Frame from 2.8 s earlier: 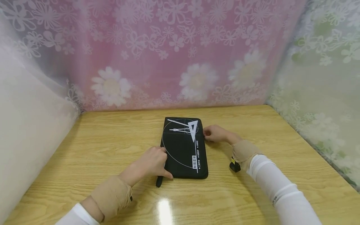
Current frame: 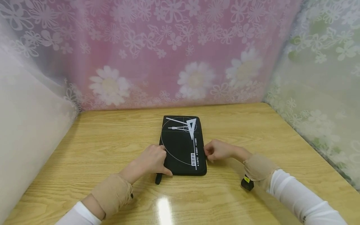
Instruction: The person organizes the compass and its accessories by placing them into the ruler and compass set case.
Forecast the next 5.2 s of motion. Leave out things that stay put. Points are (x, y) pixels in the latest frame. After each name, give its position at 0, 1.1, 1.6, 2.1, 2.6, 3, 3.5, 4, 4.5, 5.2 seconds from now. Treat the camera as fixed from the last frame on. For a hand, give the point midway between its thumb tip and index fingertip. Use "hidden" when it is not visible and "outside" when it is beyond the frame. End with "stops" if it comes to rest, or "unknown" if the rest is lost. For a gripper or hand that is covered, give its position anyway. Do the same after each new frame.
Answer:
black zippered compass set case: (182, 145) (183, 145) (183, 145) (181, 143) (177, 138) stops
left hand: (170, 169) (170, 169) (171, 166) (176, 173) (177, 167) (176, 169) (176, 168) (177, 168) (175, 168) (172, 168)
right hand: (214, 158) (213, 166) (213, 164) (214, 151) (211, 143) (211, 143) (214, 147) (216, 150) (214, 153) (210, 158)

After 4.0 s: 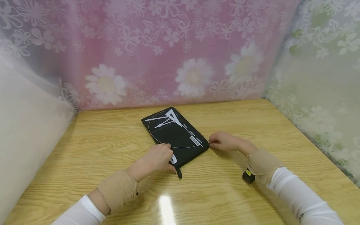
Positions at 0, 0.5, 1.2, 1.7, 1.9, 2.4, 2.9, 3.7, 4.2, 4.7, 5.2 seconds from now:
left hand: (175, 166) (174, 166) (171, 166) stops
right hand: (215, 147) (213, 150) (209, 154) (207, 157) (206, 157) (204, 159) (200, 159) (197, 161) (194, 163) (191, 165) (188, 166)

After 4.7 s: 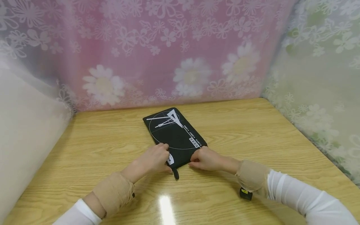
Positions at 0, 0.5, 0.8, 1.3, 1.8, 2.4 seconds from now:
right hand: (194, 165) (191, 167) (191, 168) (190, 168) (186, 169) (182, 172)

